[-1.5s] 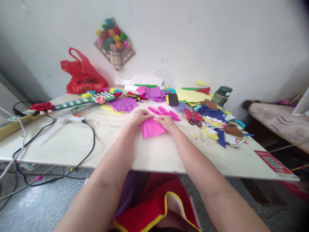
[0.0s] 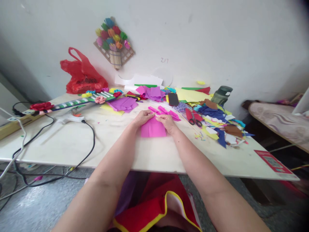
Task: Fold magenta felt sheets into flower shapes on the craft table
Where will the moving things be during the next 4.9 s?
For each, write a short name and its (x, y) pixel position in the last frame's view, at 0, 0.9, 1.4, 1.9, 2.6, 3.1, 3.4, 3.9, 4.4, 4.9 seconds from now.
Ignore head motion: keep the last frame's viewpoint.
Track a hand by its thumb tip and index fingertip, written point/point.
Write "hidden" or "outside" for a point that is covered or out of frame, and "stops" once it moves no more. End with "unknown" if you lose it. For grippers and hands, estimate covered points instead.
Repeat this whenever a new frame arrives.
magenta felt sheet: (153, 128) (154, 125) (155, 129) (154, 119) (153, 121) stops
left hand: (157, 114)/(150, 118) (157, 114)/(153, 116) (156, 119)/(152, 119) (151, 110)/(147, 112) (151, 114)/(148, 117) stops
right hand: (155, 117)/(159, 122) (157, 114)/(158, 117) (155, 118)/(157, 120) (157, 115)/(157, 115) (157, 117)/(157, 116) (157, 117)/(158, 118) (157, 117)/(161, 119) (157, 117)/(158, 115) (157, 117)/(156, 113) (158, 120)/(154, 116)

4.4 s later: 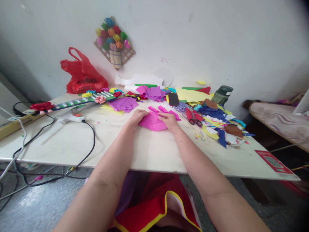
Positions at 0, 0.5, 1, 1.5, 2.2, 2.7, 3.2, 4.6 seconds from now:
left hand: (150, 114)/(146, 117) (150, 114)/(147, 116) (150, 112)/(146, 115) (153, 116)/(147, 118) (154, 116)/(150, 119) stops
right hand: (157, 117)/(156, 113) (158, 120)/(154, 116) (158, 120)/(153, 118) (157, 120)/(152, 119) (155, 116)/(160, 122) (155, 117)/(162, 122) (154, 116)/(160, 122) (155, 118)/(159, 122)

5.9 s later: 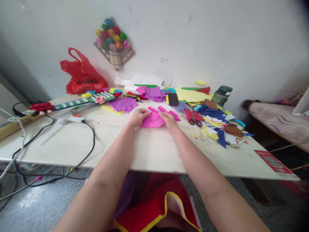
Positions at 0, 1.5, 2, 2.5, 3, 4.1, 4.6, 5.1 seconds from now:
right hand: (159, 112)/(159, 117) (155, 117)/(160, 121) (156, 116)/(159, 118) (158, 116)/(158, 115) (159, 117)/(156, 114) (155, 117)/(155, 113) stops

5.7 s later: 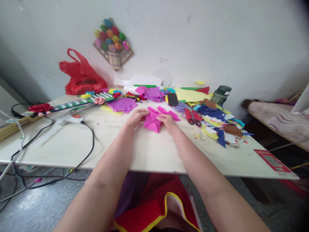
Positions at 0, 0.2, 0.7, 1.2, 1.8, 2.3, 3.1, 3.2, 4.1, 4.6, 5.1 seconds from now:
left hand: (150, 114)/(149, 114) (151, 114)/(150, 115) (151, 115)/(150, 115) (151, 114)/(150, 116) (152, 114)/(150, 116) (151, 111)/(150, 116) (152, 113)/(147, 117) (152, 113)/(147, 117) (153, 115)/(148, 118) (155, 116)/(151, 118) (156, 117)/(151, 119)

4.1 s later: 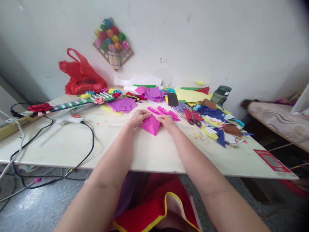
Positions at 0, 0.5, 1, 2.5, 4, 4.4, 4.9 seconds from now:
magenta felt sheet: (151, 125) (151, 126) (151, 127) (150, 118) stops
right hand: (154, 117)/(156, 120) (154, 118)/(156, 121) (153, 119)/(156, 122) (152, 118)/(155, 117) (155, 123)/(150, 122) (152, 123)/(150, 123) (151, 122)/(151, 123)

